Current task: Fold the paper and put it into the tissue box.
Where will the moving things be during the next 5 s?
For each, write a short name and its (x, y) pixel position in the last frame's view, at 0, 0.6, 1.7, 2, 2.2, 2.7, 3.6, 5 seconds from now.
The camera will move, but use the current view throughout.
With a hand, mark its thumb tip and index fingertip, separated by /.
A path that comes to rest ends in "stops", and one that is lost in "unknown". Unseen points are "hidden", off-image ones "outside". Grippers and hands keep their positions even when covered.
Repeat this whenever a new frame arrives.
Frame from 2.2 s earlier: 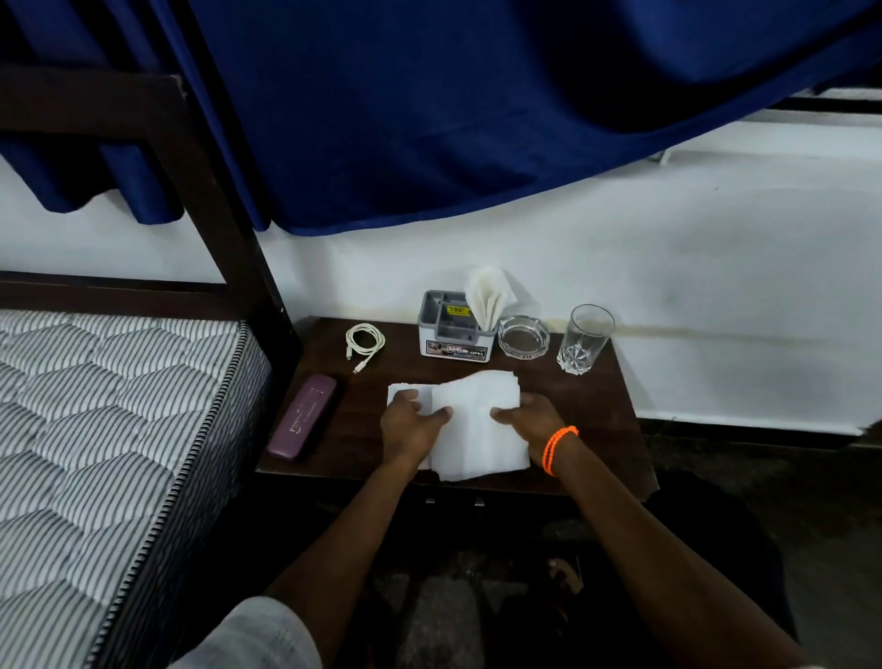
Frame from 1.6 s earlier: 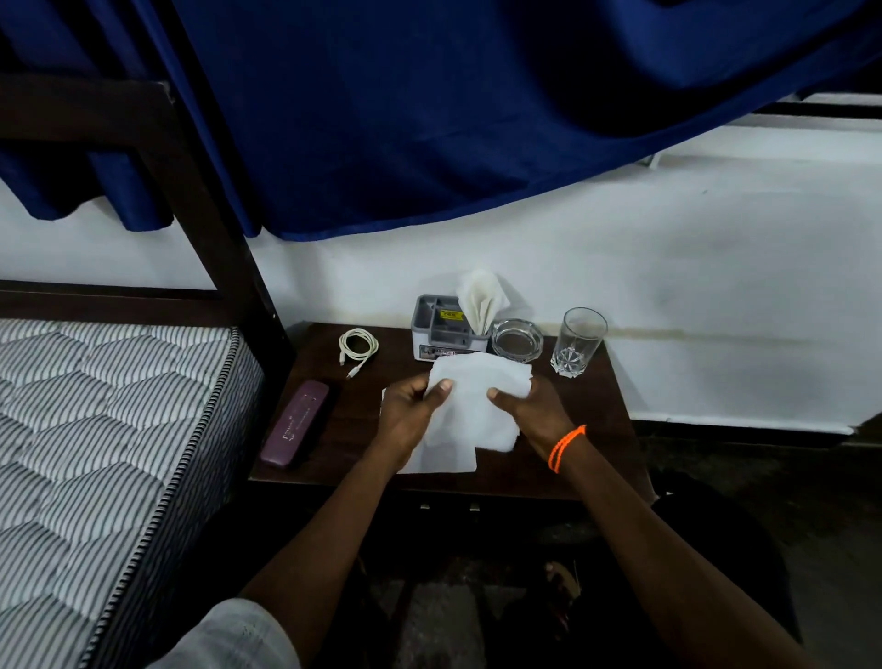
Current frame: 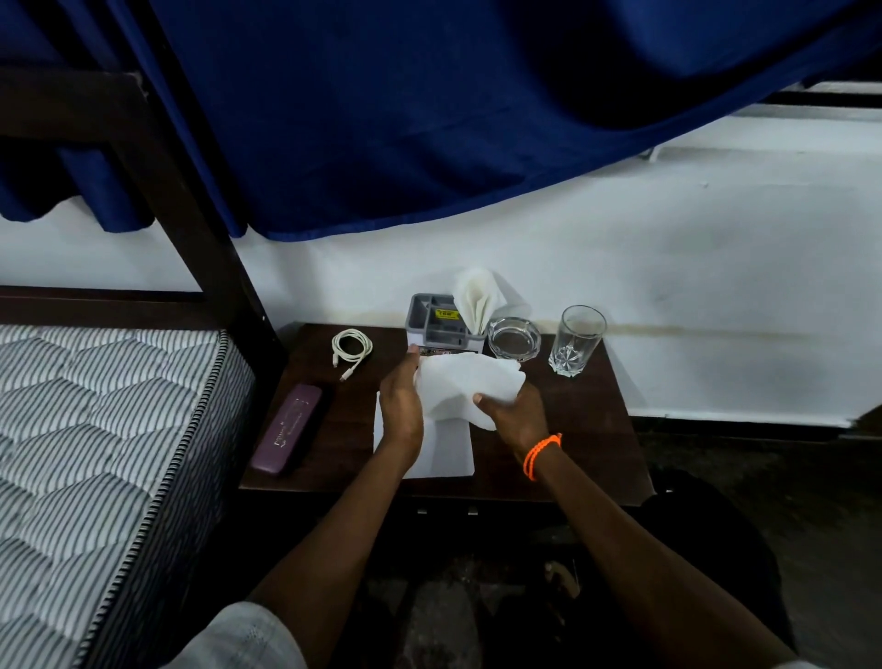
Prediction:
white paper napkins: (466, 388) (469, 389) (469, 387) (466, 384) (468, 395) (468, 394) (422, 428) (423, 419)
left hand: (418, 352)/(440, 358) (440, 358)/(446, 358) (464, 400)/(443, 384) (443, 382)/(439, 372) (460, 394)/(441, 372) (453, 400)/(438, 377) (395, 434)/(379, 412) (393, 434)/(378, 416)
right hand: (476, 399)/(486, 378) (472, 407)/(486, 385) (478, 411)/(488, 382) (482, 394)/(486, 378) (476, 413)/(483, 386) (484, 415)/(479, 383) (445, 434)/(454, 425) (436, 424)/(450, 406)

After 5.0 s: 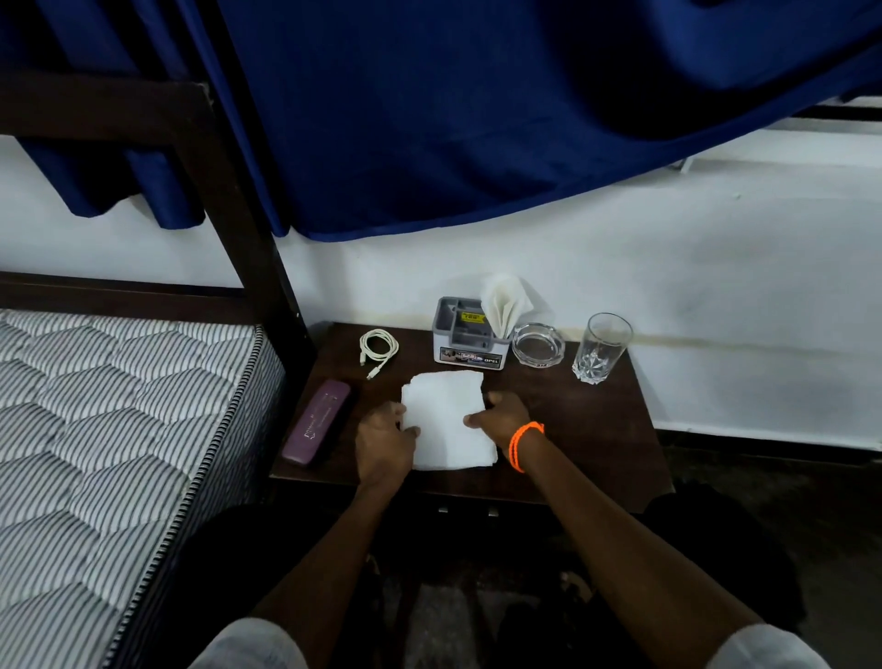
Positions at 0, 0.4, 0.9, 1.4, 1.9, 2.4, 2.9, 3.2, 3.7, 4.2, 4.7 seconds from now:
white paper napkins: (446, 419) (460, 399) (485, 399) (485, 387) (487, 387) (487, 381) (484, 385) (488, 385) (483, 376) (462, 297) (452, 273)
left hand: (417, 432)/(403, 414) (442, 387)/(436, 385) (476, 390)/(449, 368) (464, 355)/(461, 358) (454, 360)/(457, 358) (463, 382)/(458, 392) (482, 393)/(466, 376) (471, 389)/(463, 386) (452, 373)/(447, 396) (451, 282)/(435, 293) (442, 269)/(432, 274)
right hand: (460, 425)/(473, 407) (477, 414)/(476, 390) (497, 419)/(505, 393) (495, 409)/(500, 382) (496, 398)/(502, 381) (501, 395)/(506, 381) (499, 409)/(498, 386) (498, 401)/(501, 383) (511, 378)/(512, 380) (475, 300)/(477, 304) (465, 287)/(465, 279)

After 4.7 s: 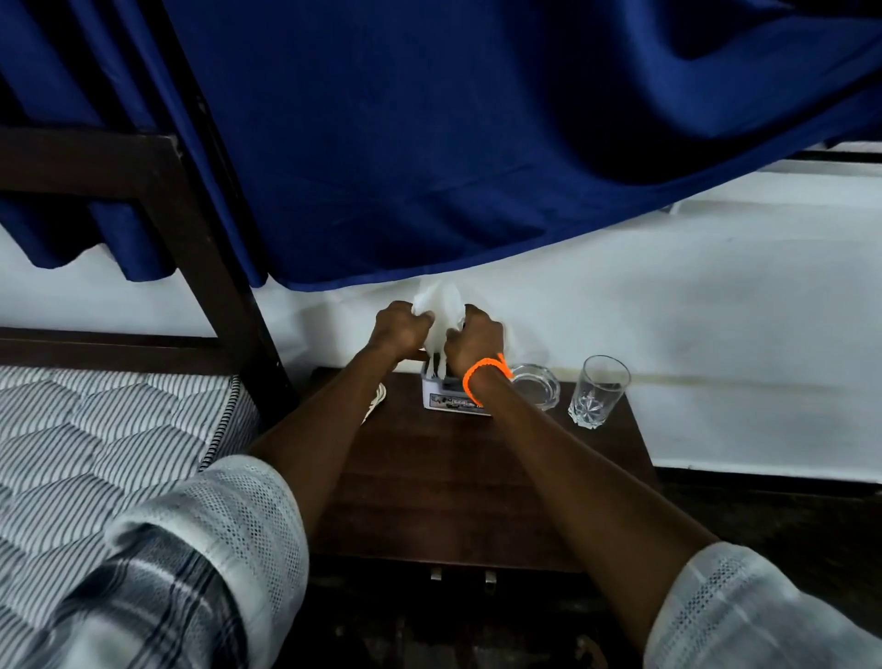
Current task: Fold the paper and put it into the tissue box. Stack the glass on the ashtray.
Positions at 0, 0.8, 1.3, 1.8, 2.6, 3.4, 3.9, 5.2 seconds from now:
white paper napkins: (440, 320) (435, 334) (433, 338) (452, 336) stops
clear drinking glass: (598, 392) (598, 392) (598, 392) (598, 392) (598, 390) (563, 352) (541, 357) (538, 367)
left hand: (429, 314)/(420, 319) (428, 321)/(420, 329) (420, 322)/(415, 321) (474, 354)/(475, 347) (589, 412)/(579, 387) (555, 364)/(544, 340) (535, 365)/(525, 352) (516, 368)/(513, 339)
right hand: (454, 333)/(454, 325) (435, 354)/(444, 342) (442, 337)/(453, 328) (531, 373)/(538, 367) (582, 407)/(607, 395) (554, 369)/(576, 352) (529, 373)/(550, 356) (526, 382)/(561, 351)

